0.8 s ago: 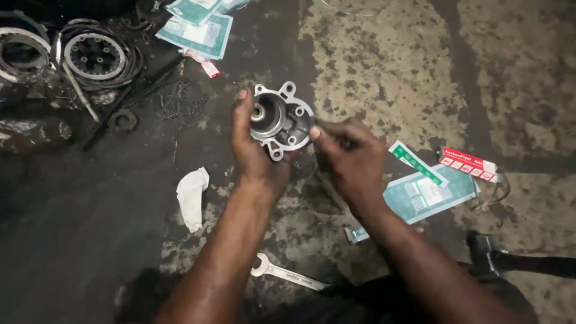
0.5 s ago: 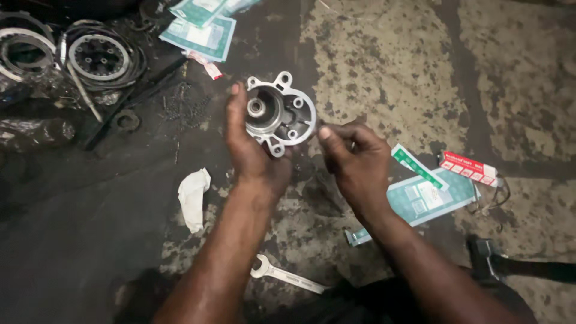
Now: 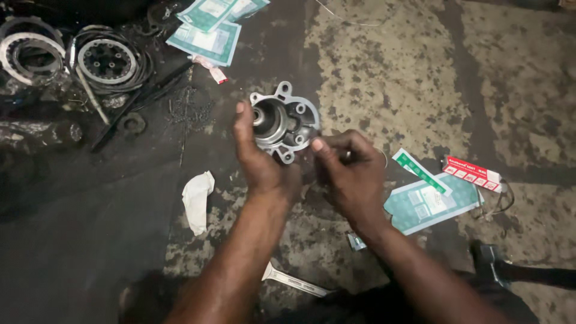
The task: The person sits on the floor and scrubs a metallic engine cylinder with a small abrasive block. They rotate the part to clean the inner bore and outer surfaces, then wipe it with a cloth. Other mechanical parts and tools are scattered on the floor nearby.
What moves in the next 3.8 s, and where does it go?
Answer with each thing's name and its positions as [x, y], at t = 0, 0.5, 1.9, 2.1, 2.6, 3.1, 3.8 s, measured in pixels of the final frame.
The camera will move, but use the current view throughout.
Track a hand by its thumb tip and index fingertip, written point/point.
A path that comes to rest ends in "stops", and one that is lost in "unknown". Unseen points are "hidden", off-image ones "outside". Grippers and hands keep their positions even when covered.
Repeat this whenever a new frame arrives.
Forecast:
metal engine cylinder: [284, 123] [285, 124] [297, 124] [290, 122] [293, 122] [283, 114] [291, 119]
small dark abrasive block: [312, 138] [314, 134] [333, 104] [323, 116] [325, 112] [313, 129] [332, 112]
right hand: [320, 133]/[327, 142] [317, 129]/[324, 140] [327, 119]/[342, 136] [324, 123]/[334, 133] [326, 119]/[334, 132] [313, 135]/[322, 144] [331, 118]/[337, 119]

